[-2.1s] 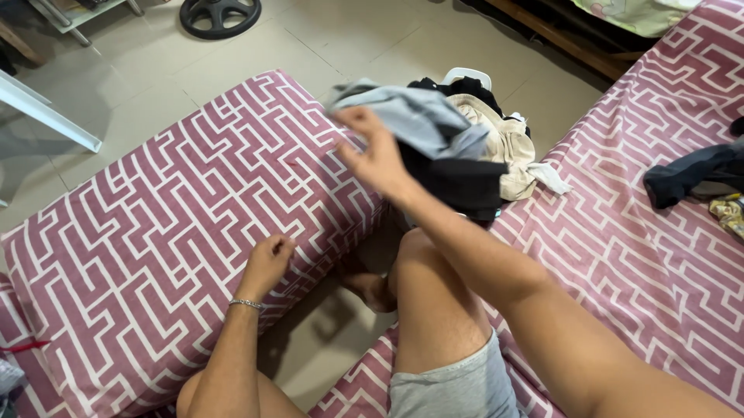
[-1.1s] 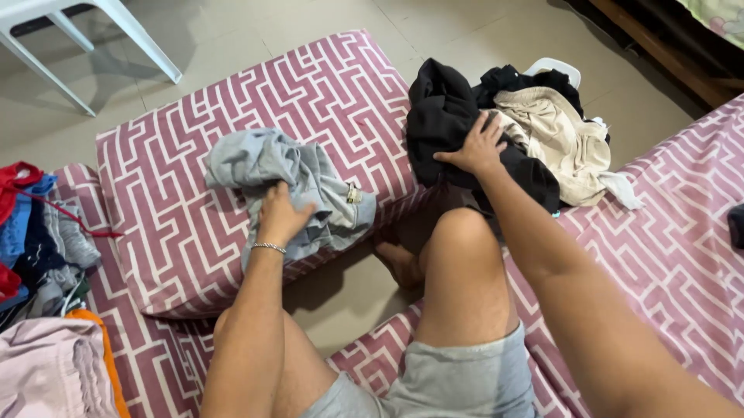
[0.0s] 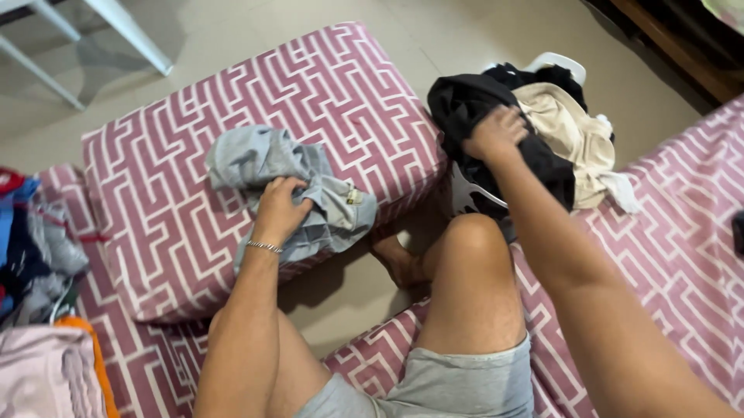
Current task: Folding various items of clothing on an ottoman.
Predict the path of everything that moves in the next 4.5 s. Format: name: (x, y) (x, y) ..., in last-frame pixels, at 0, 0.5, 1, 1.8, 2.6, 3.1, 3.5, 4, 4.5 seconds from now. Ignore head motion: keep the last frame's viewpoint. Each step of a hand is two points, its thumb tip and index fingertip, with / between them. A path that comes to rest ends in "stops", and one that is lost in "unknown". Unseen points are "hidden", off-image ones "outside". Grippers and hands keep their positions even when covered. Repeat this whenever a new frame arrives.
gray sweatpants: (296, 186) (279, 178) (285, 183) (247, 142) (228, 151) (207, 172) (176, 170) (202, 194) (220, 187)
black garment: (494, 139) (440, 166) stops
left hand: (311, 200)/(303, 186) (297, 212)/(270, 189) (248, 197)/(234, 185) (289, 169)/(263, 153) (210, 176)/(208, 177) (153, 191)/(160, 188) (68, 209)/(45, 195) (122, 206)/(111, 196) (241, 246)/(207, 234)
right hand: (465, 143)/(508, 105) (325, 246)/(326, 184) (344, 187)/(346, 176) (309, 134)/(309, 114) (275, 156)/(273, 159) (245, 222)/(229, 214) (251, 166)/(220, 152) (249, 173)/(243, 172) (262, 180)/(258, 161)

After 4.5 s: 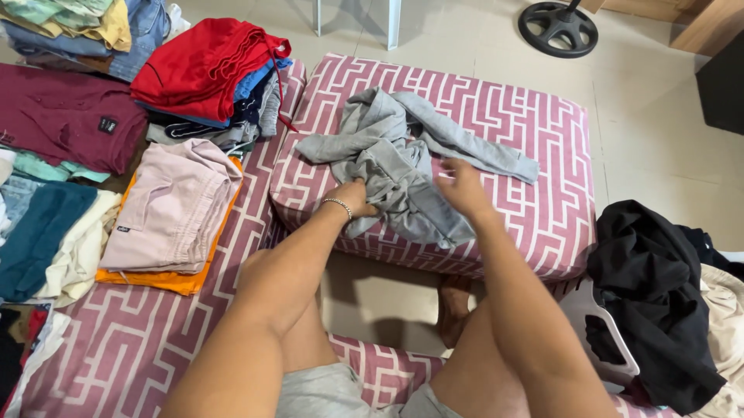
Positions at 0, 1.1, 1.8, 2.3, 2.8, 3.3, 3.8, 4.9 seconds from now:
gray sweatpants: (395, 160) (419, 144) (419, 140) (399, 153) (397, 158) (404, 160) (382, 161) (377, 137)
left hand: (376, 214)/(357, 187) (408, 171)/(406, 170) (412, 148)/(402, 121) (399, 165)/(402, 149) (352, 192)/(362, 190) (423, 217)/(429, 205) (335, 121)/(354, 122) (379, 161)/(376, 143)
right hand: (437, 178)/(442, 162) (434, 133)/(423, 124) (422, 143)/(426, 145) (369, 211)/(386, 207) (398, 186)/(408, 182) (388, 203)/(388, 194) (454, 163)/(454, 147) (375, 159)/(374, 152)

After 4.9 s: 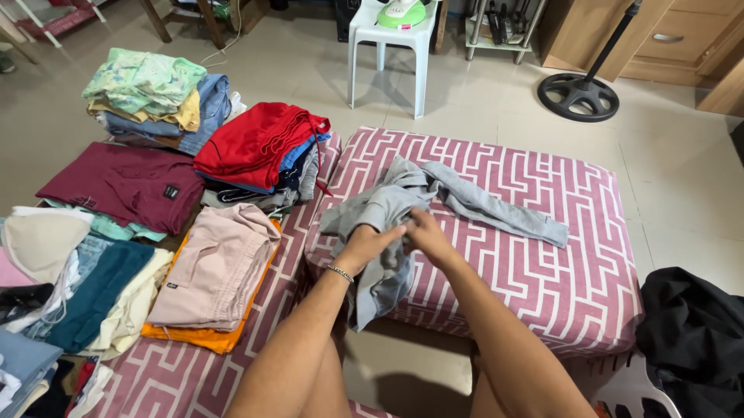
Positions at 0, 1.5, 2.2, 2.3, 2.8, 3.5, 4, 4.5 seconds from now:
gray sweatpants: (401, 209) (413, 216) (412, 217) (411, 215) (417, 217) (441, 231) (443, 241) (447, 235)
left hand: (403, 232)/(400, 214) (418, 249)/(419, 230) (404, 222)/(414, 231) (411, 226)/(406, 257) (447, 271)/(441, 235) (406, 301)/(399, 293) (403, 305)/(403, 279) (382, 265)/(394, 255)
right hand: (399, 229)/(398, 223) (406, 226)/(401, 214) (408, 257)/(415, 240) (394, 277)/(410, 241) (445, 239)/(450, 210) (530, 267)/(501, 249) (501, 290)/(496, 268) (528, 278)/(505, 261)

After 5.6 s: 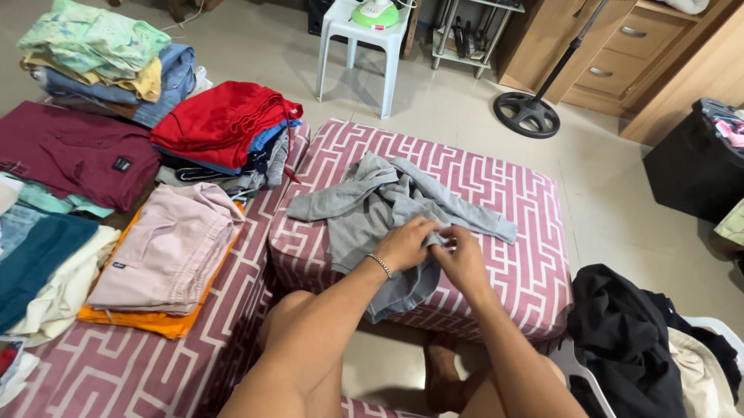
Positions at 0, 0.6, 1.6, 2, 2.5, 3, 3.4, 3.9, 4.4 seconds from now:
gray sweatpants: (395, 215) (400, 211) (417, 292) (456, 242) (465, 199) (459, 188) (457, 162) (480, 136) (495, 155)
left hand: (426, 254)/(440, 225) (411, 208)/(405, 201) (353, 197)/(354, 201) (374, 106)/(394, 95) (393, 44)/(377, 69) outside outside outside outside
right hand: (434, 244)/(441, 233) (370, 338)/(381, 300) (548, 279)/(532, 271) (694, 181)/(696, 173) (729, 87)/(707, 84) (714, 69)/(708, 67) (724, 17)/outside outside outside

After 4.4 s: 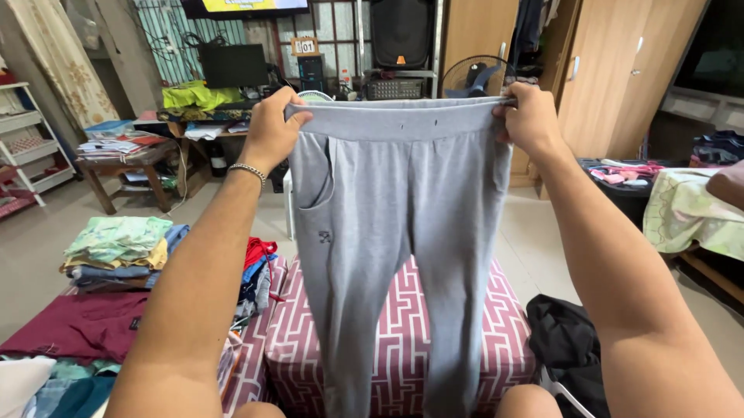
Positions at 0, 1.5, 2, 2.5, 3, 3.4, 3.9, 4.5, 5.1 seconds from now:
gray sweatpants: (401, 238) (402, 289) (391, 308) (406, 316) (405, 323) (406, 324) (398, 320) stops
left hand: (313, 115)/(300, 106) (301, 340)/(297, 346) (269, 338)/(266, 345) (316, 334)/(311, 335) (333, 331)/(333, 328) (344, 330)/(344, 328) (372, 315)/(384, 309) (379, 317)/(380, 315) (372, 296)/(371, 293)
right hand: (508, 110)/(499, 102) (389, 316)/(391, 291) (480, 340)/(490, 329) (534, 343)/(541, 349) (505, 365)/(507, 363) (524, 376)/(523, 379) (514, 340)/(516, 333) (525, 358)/(526, 362) (533, 357)/(543, 366)

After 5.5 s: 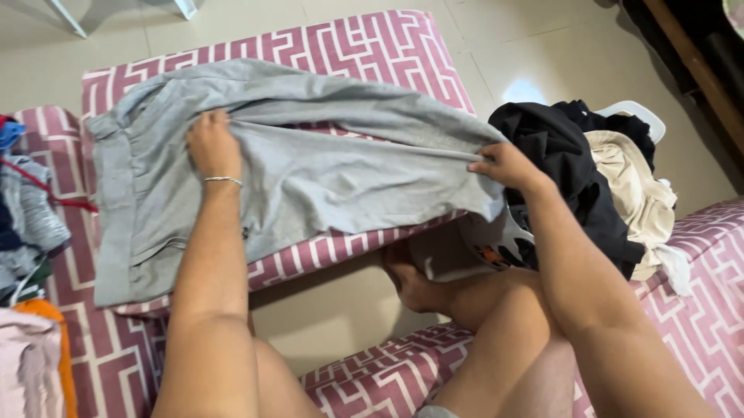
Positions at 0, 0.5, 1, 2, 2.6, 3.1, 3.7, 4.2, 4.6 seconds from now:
gray sweatpants: (302, 157) (287, 142) (285, 126) (283, 149) (277, 155) (280, 152) (276, 163) (275, 161) (276, 167)
left hand: (222, 121)/(223, 114) (225, 112)/(222, 109) (163, 178)/(129, 145) (135, 242)/(148, 239) (94, 252)/(90, 258) (236, 219)/(240, 210) (251, 234)/(248, 227) (243, 232)/(246, 223) (240, 241)/(243, 229)
right hand: (469, 169)/(480, 158) (459, 108)/(466, 101) (477, 88)/(487, 66) (500, 134)/(497, 126) (494, 151)/(492, 139) (358, 201)/(357, 196) (353, 197)/(352, 189) (354, 198)/(352, 190) (360, 187)/(360, 187)

